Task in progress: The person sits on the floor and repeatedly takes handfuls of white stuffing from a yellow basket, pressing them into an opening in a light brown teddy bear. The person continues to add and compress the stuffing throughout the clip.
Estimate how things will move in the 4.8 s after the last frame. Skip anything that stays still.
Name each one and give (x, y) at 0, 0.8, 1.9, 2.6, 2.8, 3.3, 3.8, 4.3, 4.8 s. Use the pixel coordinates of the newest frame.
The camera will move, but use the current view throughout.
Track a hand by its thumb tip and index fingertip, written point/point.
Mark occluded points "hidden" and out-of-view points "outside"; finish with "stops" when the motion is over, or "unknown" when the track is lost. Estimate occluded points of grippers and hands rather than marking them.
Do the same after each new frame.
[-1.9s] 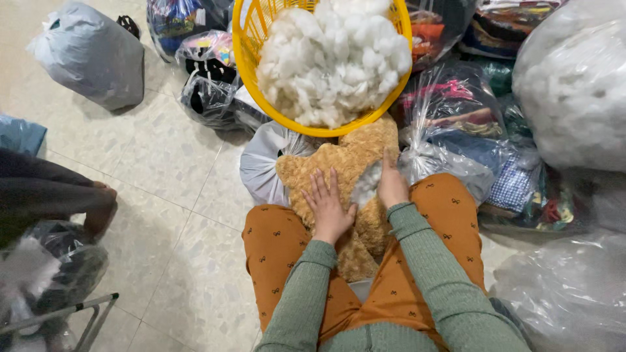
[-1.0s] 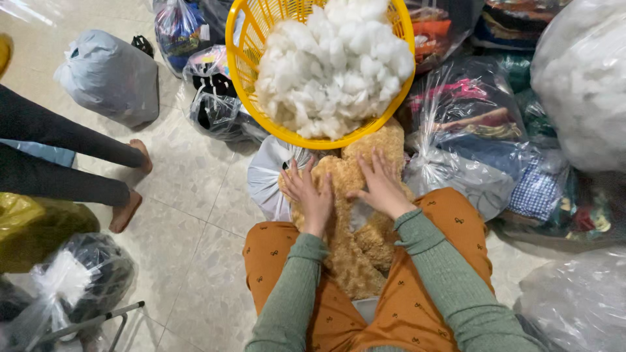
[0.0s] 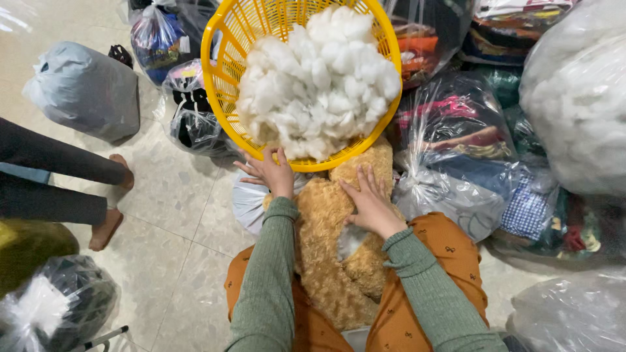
light brown teddy bear: (337, 230) (337, 228) (327, 231) (326, 232) (326, 231) (327, 228) (325, 232) (327, 230) (329, 228)
small tuft of white stuffing: (275, 156) (276, 160) (348, 212) (356, 217) hidden hidden hidden hidden hidden
left hand: (281, 149)/(278, 151) (284, 152)/(281, 153) (347, 236)/(341, 234) (333, 236)/(342, 217) (334, 240)/(330, 225) (331, 239)/(324, 223) (329, 235)/(325, 224) (334, 234)/(312, 205) (335, 238)/(314, 206)
right hand: (347, 224)/(340, 179) (333, 218)/(339, 170) (354, 220)/(362, 218) (354, 234)/(358, 228) (354, 219)/(363, 208) (370, 181)/(352, 159) (357, 218)/(351, 170) (367, 192)/(351, 154) (372, 180)/(356, 155)

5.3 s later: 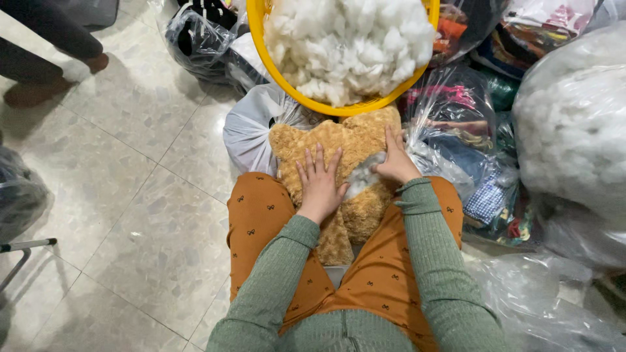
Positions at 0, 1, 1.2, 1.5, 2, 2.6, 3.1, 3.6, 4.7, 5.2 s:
right hand: (372, 169)/(390, 122) (384, 149)/(387, 124) (386, 141)/(385, 125) (376, 162)/(393, 130) (384, 158)/(391, 129) (383, 154)/(383, 124) (386, 146)/(383, 127) (374, 154)/(376, 123) (381, 145)/(383, 135) (367, 165)/(381, 132)

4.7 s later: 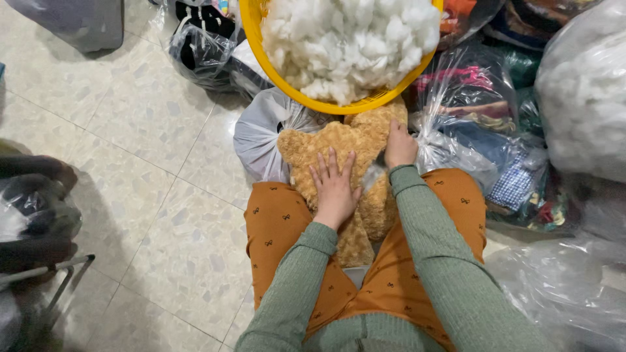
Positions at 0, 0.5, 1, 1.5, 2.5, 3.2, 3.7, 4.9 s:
light brown teddy bear: (350, 177) (350, 178) (350, 181) (351, 181) (353, 177) (355, 174) (357, 174) (363, 171)
left hand: (360, 188)/(351, 150) (359, 189)/(351, 151) (359, 190)/(352, 152) (361, 189)/(352, 149) (366, 179)/(353, 150) (361, 171)/(346, 144) (355, 157)/(338, 131) (327, 72)/(322, 65)
right hand: (394, 134)/(395, 122) (381, 156)/(393, 120) (398, 136)/(398, 124) (382, 168)/(397, 130) (383, 151)/(386, 129) (368, 134)/(373, 122) (361, 141)/(366, 125) (361, 143)/(370, 125)

